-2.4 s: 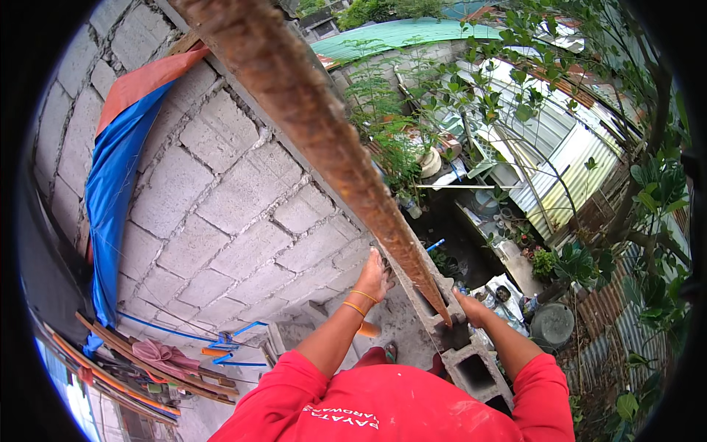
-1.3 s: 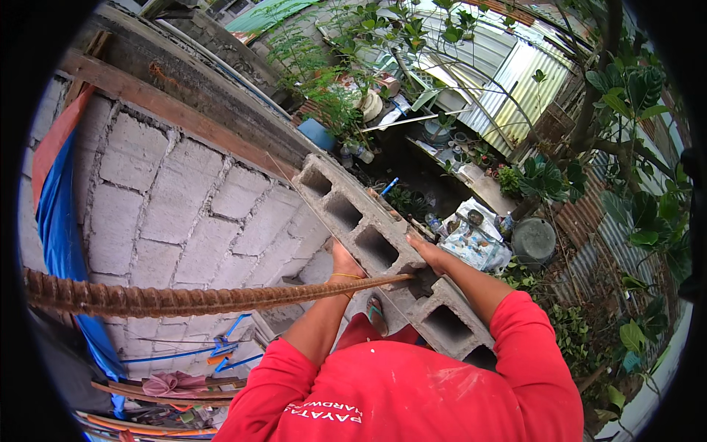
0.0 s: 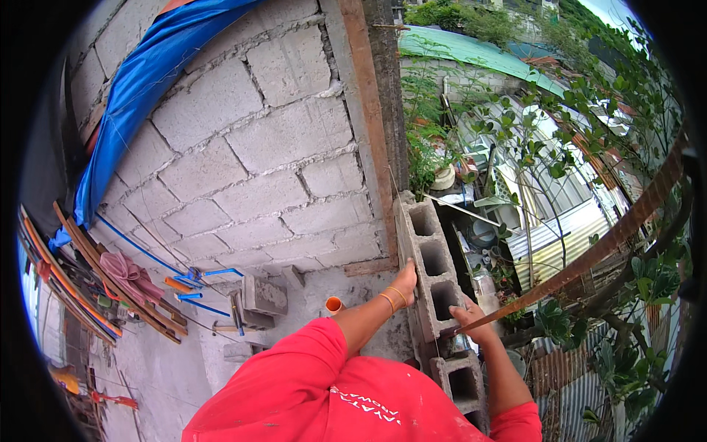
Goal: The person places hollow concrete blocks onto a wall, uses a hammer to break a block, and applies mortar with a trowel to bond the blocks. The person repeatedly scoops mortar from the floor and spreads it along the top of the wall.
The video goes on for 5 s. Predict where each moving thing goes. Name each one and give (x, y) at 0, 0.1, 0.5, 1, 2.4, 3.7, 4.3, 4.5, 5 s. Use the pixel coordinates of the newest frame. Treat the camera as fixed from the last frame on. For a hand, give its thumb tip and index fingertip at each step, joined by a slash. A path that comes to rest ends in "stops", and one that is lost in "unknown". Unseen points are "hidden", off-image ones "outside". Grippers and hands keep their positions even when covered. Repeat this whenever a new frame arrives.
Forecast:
light grey hollow concrete block: (431, 265) (434, 267) (442, 275) stops
blue-handled claw hammer: (236, 313) (236, 313) (236, 313) (236, 313) (236, 313) (237, 316) (231, 300) (261, 304) (295, 354)
dark pliers with yellow band: hidden hidden hidden hidden (232, 303) (237, 322) (238, 323) (236, 305) (237, 310)
left hand: (412, 258)/(424, 266) (408, 260)/(415, 268) (318, 337)/(310, 335) (279, 316)/(275, 317) (240, 328)/(237, 325) (245, 333)/(238, 336) (242, 329)/(237, 332) (243, 306)/(236, 301) (259, 350)/(259, 347)
right hand: (453, 310)/(451, 298) (454, 307)/(450, 298) (495, 335)/(498, 331) (179, 275)/(182, 264) (325, 412)/(326, 417) (242, 341)/(247, 338) (238, 332)/(241, 331) (264, 339)/(269, 339) (291, 387)/(294, 390)

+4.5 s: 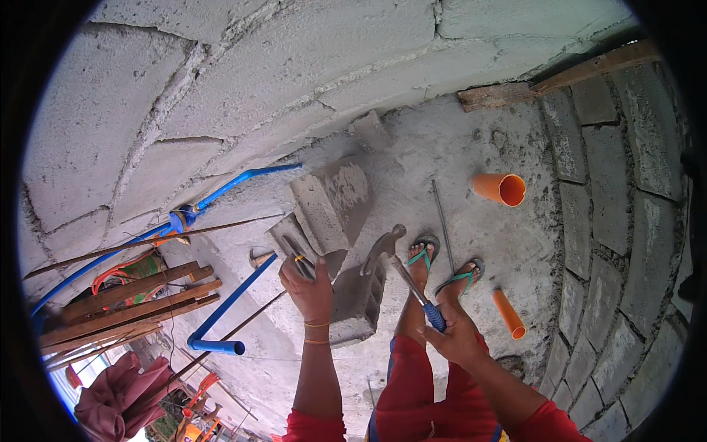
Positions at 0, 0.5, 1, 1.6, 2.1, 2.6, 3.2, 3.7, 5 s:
blue-handled claw hammer: (407, 276) (505, 343) (511, 349) (529, 386) (511, 388) (507, 388) (506, 358) (504, 268) (504, 256)
grey hollow concrete block: (358, 301) (358, 301) (350, 300) (452, 288) (528, 261) (502, 253) (482, 253) (485, 256) (483, 265)
left hand: (322, 260)/(298, 255) (387, 322)/(382, 314) (362, 321)/(358, 319) (439, 326)/(436, 319) (508, 284)/(509, 275) (465, 280)/(469, 274) (442, 273)/(447, 267) (444, 257)/(449, 241) (445, 278)/(450, 262)
right hand: (422, 331)/(430, 323) (481, 372)/(487, 374) (483, 382)/(490, 385) (493, 399)/(492, 403) (477, 406)/(476, 406) (477, 410)/(475, 407) (479, 385)/(477, 381) (495, 292)/(497, 294) (496, 278)/(499, 285)

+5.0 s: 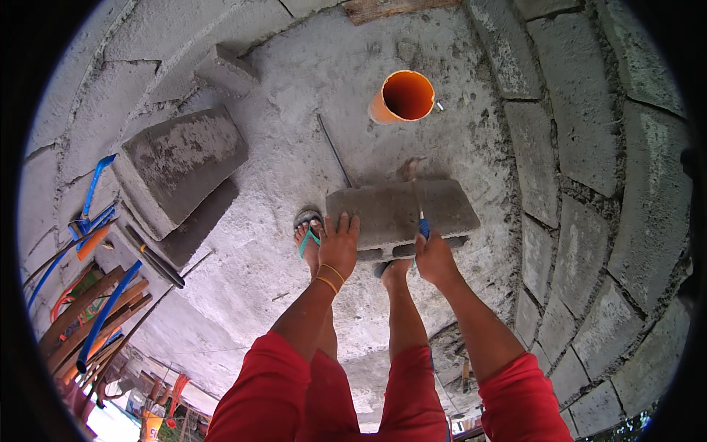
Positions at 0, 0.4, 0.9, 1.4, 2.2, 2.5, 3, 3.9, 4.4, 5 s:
blue-handled claw hammer: (420, 203) (409, 202) (423, 242) (422, 235) (395, 285) (399, 272) (397, 264) (400, 279) (399, 280) (389, 277)
grey hollow concrete block: (400, 218) (399, 218) (399, 213) (398, 210) (396, 208) (396, 207) (395, 206) (396, 206) (396, 207) (429, 201)
left hand: (350, 240)/(353, 218) (350, 243)/(353, 220) (345, 231)/(351, 210) (339, 227)/(347, 204) (333, 212)/(340, 189) (332, 210)/(340, 188) (334, 210)/(341, 188) (335, 215)/(340, 191) (333, 215)/(339, 191) (327, 237)/(324, 213)
right hand: (418, 234)/(427, 244) (412, 225)/(422, 238) (415, 274)/(417, 283) (420, 279)/(423, 282) (388, 277)/(377, 281) (390, 259)/(379, 267) (389, 259)/(379, 267) (391, 285)/(381, 297) (392, 279)/(385, 287) (378, 282)/(367, 294)

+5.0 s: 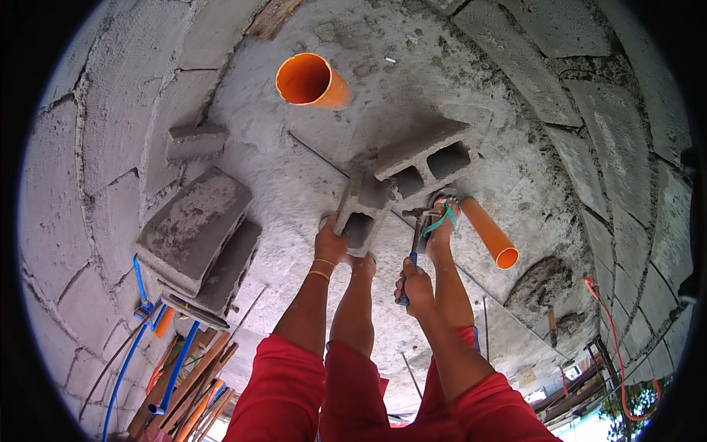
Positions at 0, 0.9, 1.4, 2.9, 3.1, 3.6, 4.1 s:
blue-handled claw hammer: (414, 250) (408, 230) hidden hidden hidden hidden hidden
small single-cell concrete block piece: (362, 213) (358, 226) (431, 349) hidden hidden hidden hidden
left hand: (346, 232)/(335, 212) (347, 245)/(338, 236) (427, 396)/(381, 378) unknown
right hand: (407, 258)/(402, 274) (362, 262)/(380, 240) (457, 385)/(483, 344) unknown

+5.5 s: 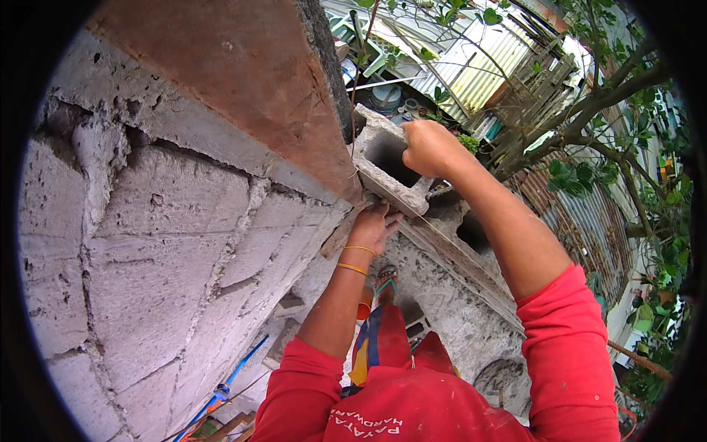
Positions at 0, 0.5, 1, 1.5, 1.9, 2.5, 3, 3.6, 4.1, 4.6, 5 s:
left hand: (385, 202)/(392, 200) (385, 200)/(391, 198) (383, 209)/(394, 213) (385, 207)/(397, 204) (387, 206)/(399, 204) (387, 207)/(397, 204) (391, 237)/(387, 206) (390, 222)/(399, 188) (411, 241)/(433, 209) (389, 378)/(390, 373) (411, 380)/(418, 366)
right hand: (412, 150)/(408, 142) (413, 150)/(410, 142) (410, 154)/(410, 149) (411, 160)/(403, 148) (414, 161)/(403, 145) (407, 163)/(403, 155) (409, 147)/(418, 148) (462, 342)/(461, 324) (446, 383)/(447, 381) (445, 410)/(445, 407) (409, 425)/(407, 425)

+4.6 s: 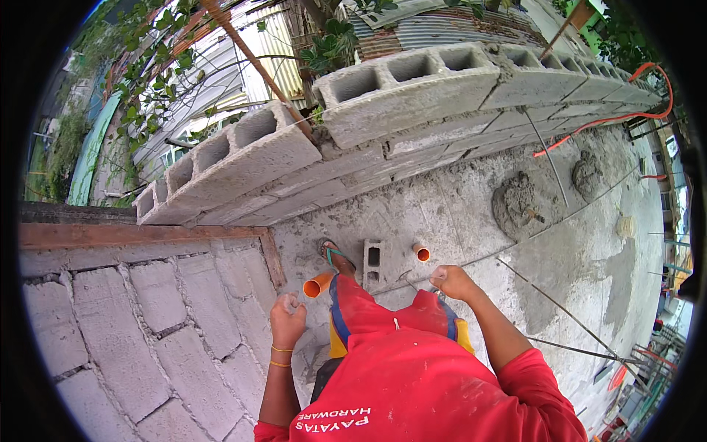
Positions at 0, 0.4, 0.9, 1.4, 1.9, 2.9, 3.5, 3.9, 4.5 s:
blue-handled claw hammer: hidden (418, 289) (418, 289) (404, 293) (439, 349) (497, 441) (554, 432) (557, 422) (632, 345)
grey hollow concrete block: (374, 263) (374, 263) (375, 262) (367, 269) (370, 281) (476, 315) (509, 355) hidden hidden
left hand: (304, 306)/(296, 301) (360, 292)/(355, 277) (367, 255)/(371, 240) (365, 254)/(364, 245) (363, 271)/(358, 263) (490, 335)/(486, 319) (540, 356)/(535, 345) (569, 357)/(564, 350) (602, 332)/(596, 328)
right hand: (432, 283)/(434, 281) (455, 327)/(458, 329) (415, 317)/(419, 313) (404, 312)/(402, 312) (420, 365)/(421, 370) (481, 441)/outside (538, 439)/outside (545, 428)/(544, 433) (624, 356)/(624, 360)

